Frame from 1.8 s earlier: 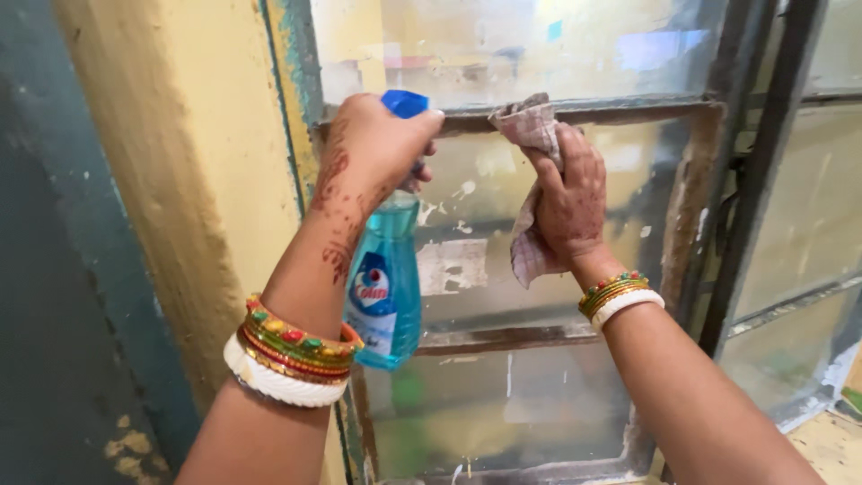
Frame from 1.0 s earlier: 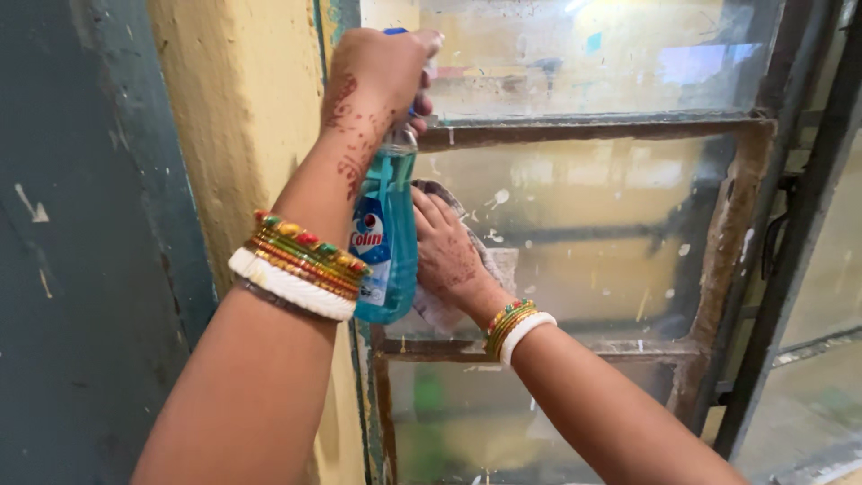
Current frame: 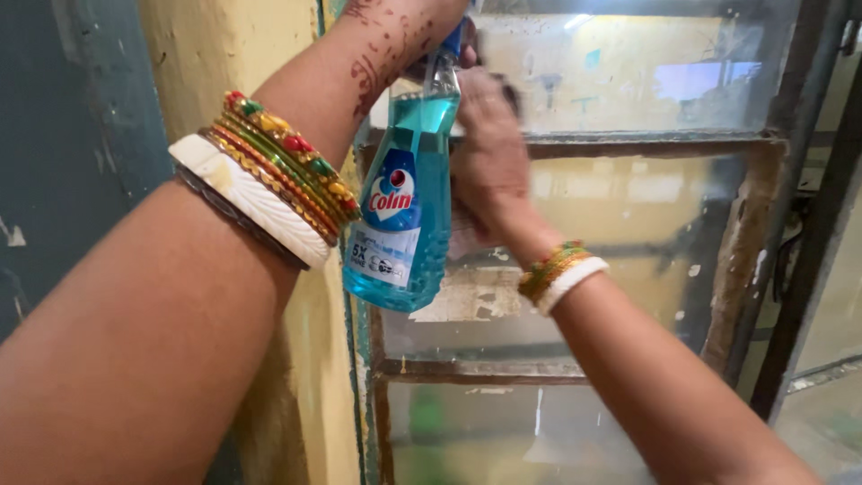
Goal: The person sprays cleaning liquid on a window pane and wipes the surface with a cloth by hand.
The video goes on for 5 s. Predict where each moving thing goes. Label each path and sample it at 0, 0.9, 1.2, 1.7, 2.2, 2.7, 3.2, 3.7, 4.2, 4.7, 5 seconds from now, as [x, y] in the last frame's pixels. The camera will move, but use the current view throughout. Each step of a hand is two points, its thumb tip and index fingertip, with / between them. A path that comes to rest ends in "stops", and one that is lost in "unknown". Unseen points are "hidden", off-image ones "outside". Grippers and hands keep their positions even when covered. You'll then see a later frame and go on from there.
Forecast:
blue Colin spray bottle: [412, 168] [393, 181] [403, 210] [401, 220] [380, 219] [391, 222] [391, 218] [388, 222] [398, 217] [400, 222] [389, 227]
pinkish-grey checked cloth: [482, 155] [564, 163] [665, 161] [502, 180] [454, 263] [481, 231] [483, 260] [552, 294] [582, 207] [473, 286] [504, 276]
left hand: outside/[456, 24] [439, 10]/[435, 46] [464, 54]/[442, 95] [471, 93]/[448, 127] [472, 145]/[445, 150] [473, 145]/[442, 157] [474, 135]/[437, 146] [473, 131]/[436, 144] [481, 124]/[446, 148] [477, 133]/[447, 144] [478, 132]/[442, 140]
right hand: [478, 122]/[447, 55] [570, 152]/[557, 124] [683, 168]/[695, 111] [506, 190]/[490, 137] [394, 276]/[381, 243] [485, 224]/[460, 200] [484, 227]/[468, 189] [549, 278]/[527, 247] [558, 199]/[563, 156] [398, 287]/[394, 257] [481, 292]/[462, 281]

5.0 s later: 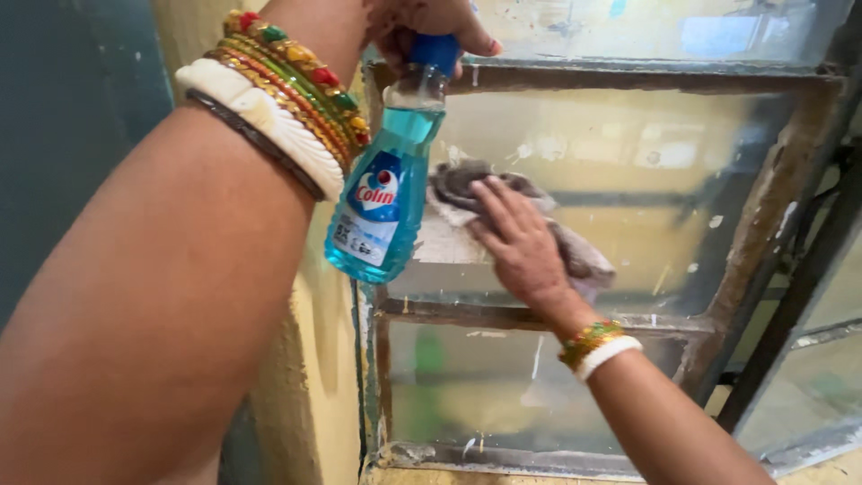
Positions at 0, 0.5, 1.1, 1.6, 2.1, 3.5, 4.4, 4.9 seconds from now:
blue Colin spray bottle: [396, 156] [397, 157] [422, 168] [399, 163] [388, 173] [402, 159] [400, 169] [393, 175]
pinkish-grey checked cloth: [519, 222] [748, 220] [558, 176] [486, 251] [479, 314] [651, 169] [488, 274] [501, 267]
left hand: [510, 44]/[465, 54] [507, 57]/[468, 71] [540, 61]/[493, 76] [516, 78]/[471, 85] [502, 78]/[449, 86] [518, 79]/[468, 92] [500, 95]/[456, 100] [500, 93]/[457, 98]
right hand: [491, 238]/[472, 224] [722, 205]/[758, 163] [506, 146]/[499, 95] [404, 241]/[393, 215] [447, 338]/[403, 316] [627, 137]/[617, 97] [421, 277]/[399, 254] [444, 290]/[408, 275]

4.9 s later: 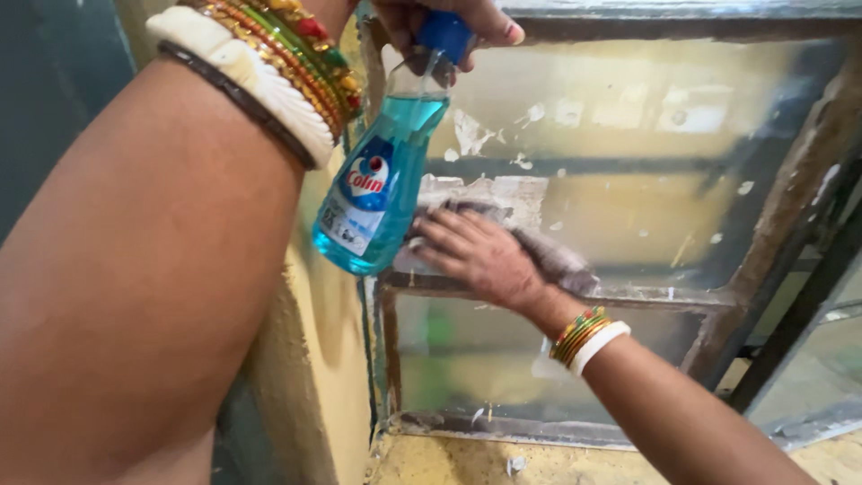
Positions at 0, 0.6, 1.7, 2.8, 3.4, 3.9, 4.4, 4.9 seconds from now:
blue Colin spray bottle: [395, 143] [393, 138] [415, 166] [411, 164] [355, 222] [349, 250] [352, 261] [357, 276]
pinkish-grey checked cloth: [509, 240] [702, 150] [613, 110] [582, 138] [753, 157] [497, 118] [451, 280] [489, 232]
left hand: [510, 48]/[463, 56] [508, 43]/[461, 56] [381, 14]/[398, 26] [465, 71]/[448, 63] [370, 73]/[385, 89] [367, 113]/[379, 128] [375, 135]/[390, 130] [381, 148]/[397, 154]
right hand: [450, 263]/[413, 247] [722, 122]/[717, 72] [592, 100]/[615, 41] [599, 96]/[596, 58] [764, 153]/[836, 111] [501, 84]/[503, 14] [397, 242]/[392, 206] [506, 215]/[483, 174]

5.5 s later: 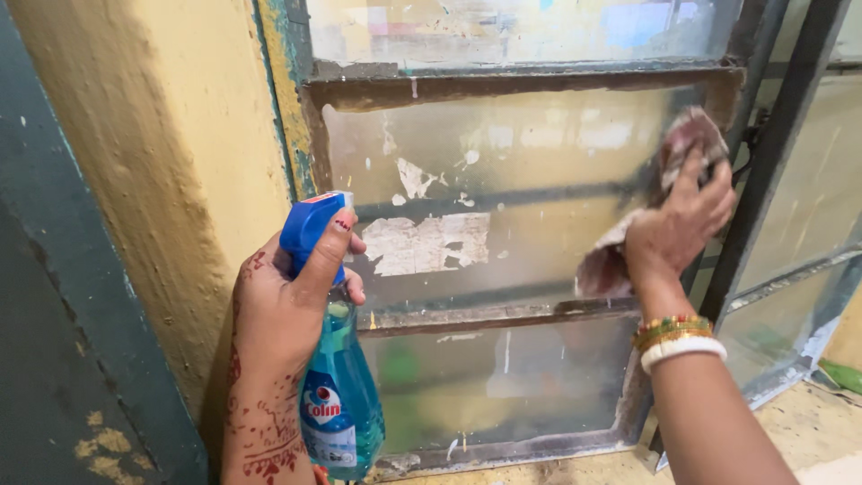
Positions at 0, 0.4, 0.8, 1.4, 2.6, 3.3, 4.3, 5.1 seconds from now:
blue Colin spray bottle: [333, 344] [330, 339] [331, 329] [332, 326] [370, 194] stops
pinkish-grey checked cloth: [656, 202] [611, 240] [427, 228] [512, 225] [567, 184] [467, 325] [619, 283] [485, 162]
left hand: [343, 219]/[355, 228] [340, 215]/[352, 224] [347, 216]/[349, 229] [346, 204]/[339, 207] [383, 78]/[386, 72] [391, 89]/[390, 77] [389, 91]/[387, 70] [392, 89]/[387, 69]
right hand: [665, 199]/[690, 152] [595, 232]/[628, 174] [401, 238]/[390, 195] [527, 210]/[510, 169] [539, 184]/[548, 118] [409, 317]/[390, 296] [620, 282]/[652, 240] [460, 147]/[453, 111]

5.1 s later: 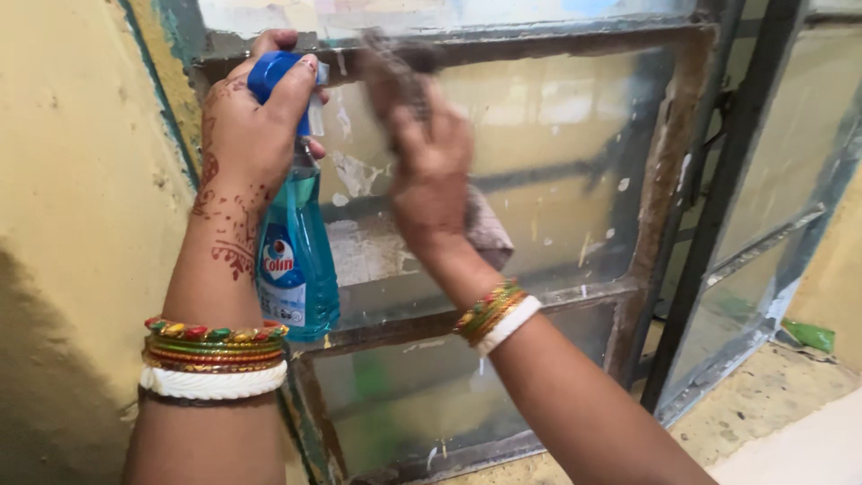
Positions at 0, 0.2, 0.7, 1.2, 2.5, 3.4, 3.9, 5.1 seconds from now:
pinkish-grey checked cloth: [438, 151] [399, 159] [421, 290] [439, 295] [512, 239] [396, 373] [435, 314] [570, 138]
left hand: [306, 65]/[300, 39] [307, 62]/[301, 39] [309, 64]/[307, 53] [308, 69]/[301, 41] [313, 68]/[308, 49] [315, 74]/[309, 56] [307, 70]/[315, 82] [305, 69]/[293, 37]
right hand: [406, 134]/[391, 89] [361, 153]/[344, 101] [360, 285]/[340, 266] [382, 324]/[348, 309] [500, 241]/[492, 198] [324, 352]/[307, 318] [447, 319]/[414, 287] [552, 141]/[543, 77]

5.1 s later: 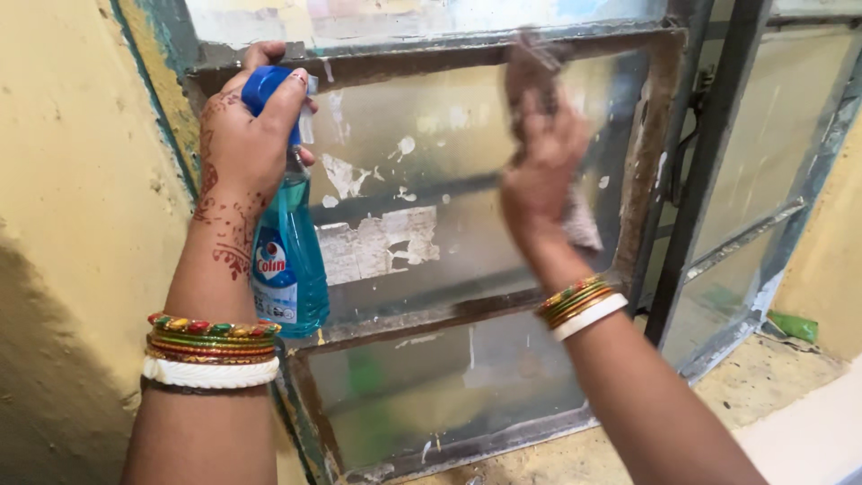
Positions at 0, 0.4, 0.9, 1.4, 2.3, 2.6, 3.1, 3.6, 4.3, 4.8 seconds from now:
pinkish-grey checked cloth: [550, 137] [422, 234] [481, 260] [599, 130] [398, 316] [413, 328] [588, 183] [529, 133] [382, 261] [407, 338]
right hand: [534, 140]/[522, 81] [398, 242]/[368, 214] [477, 267]/[442, 252] [576, 145]/[598, 74] [295, 319]/[284, 291] [358, 365]/[326, 349] [585, 150]/[570, 121] [511, 133]/[498, 67] [309, 244]/[307, 190] [350, 364]/[299, 353]

